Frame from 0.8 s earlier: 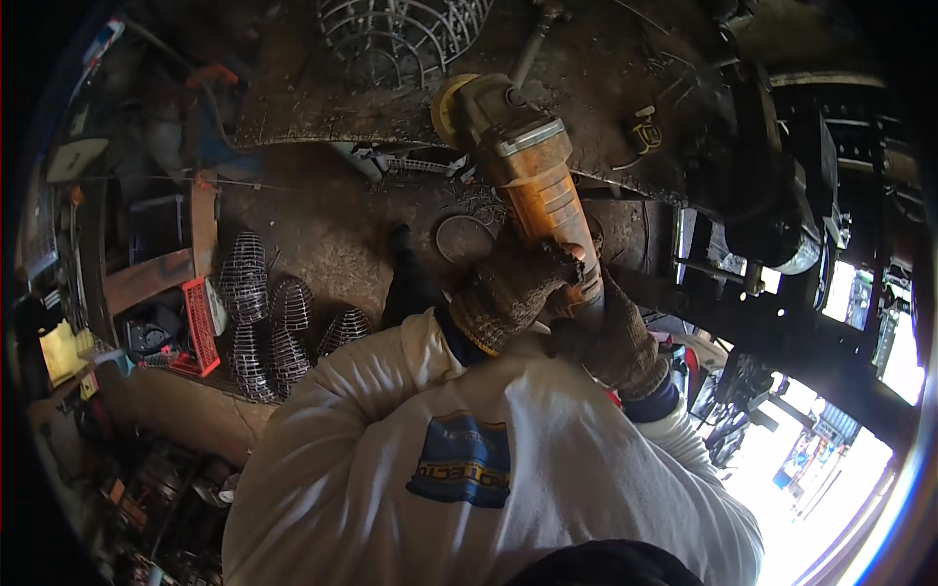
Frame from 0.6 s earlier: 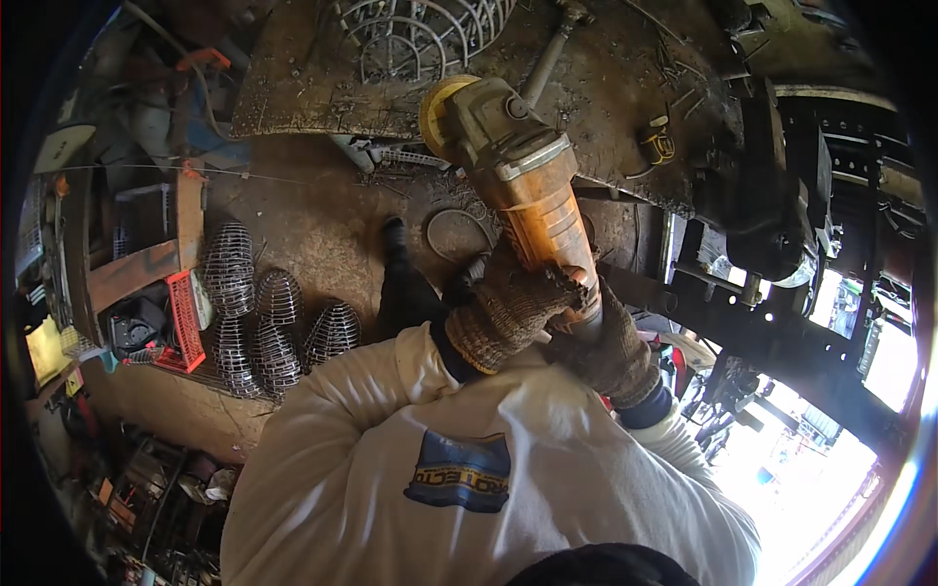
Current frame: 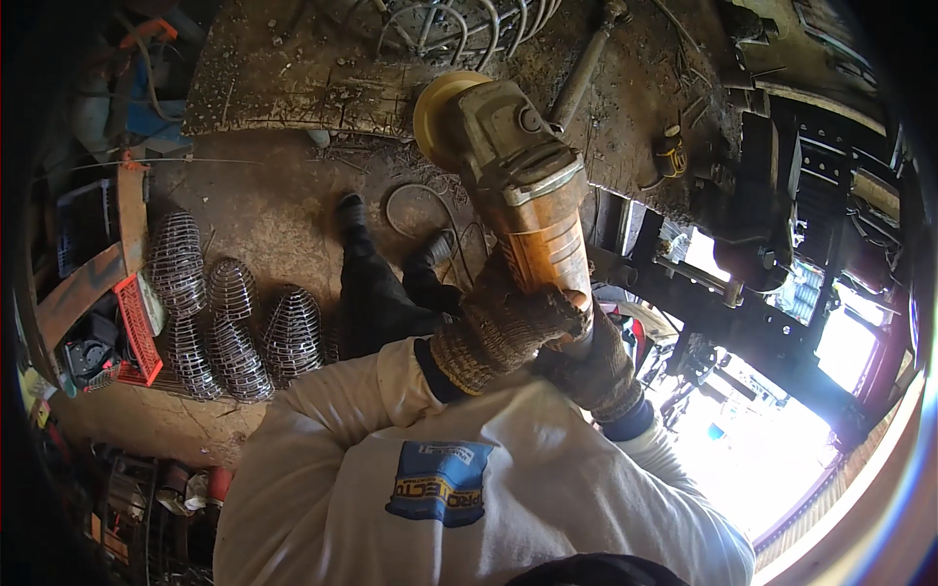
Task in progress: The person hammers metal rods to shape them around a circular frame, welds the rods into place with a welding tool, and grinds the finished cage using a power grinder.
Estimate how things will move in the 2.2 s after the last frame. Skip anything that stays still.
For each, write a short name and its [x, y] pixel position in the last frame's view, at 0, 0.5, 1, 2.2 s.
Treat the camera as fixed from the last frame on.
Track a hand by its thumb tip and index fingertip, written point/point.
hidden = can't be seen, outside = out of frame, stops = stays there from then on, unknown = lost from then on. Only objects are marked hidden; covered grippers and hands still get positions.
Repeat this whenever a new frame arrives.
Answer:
left hand: [568, 306]/[546, 249] [576, 299]/[542, 251] [575, 297]/[538, 258] [585, 296]/[559, 241]
right hand: [539, 354]/[559, 288] [546, 350]/[563, 285] [549, 348]/[565, 280] [562, 343]/[582, 272]

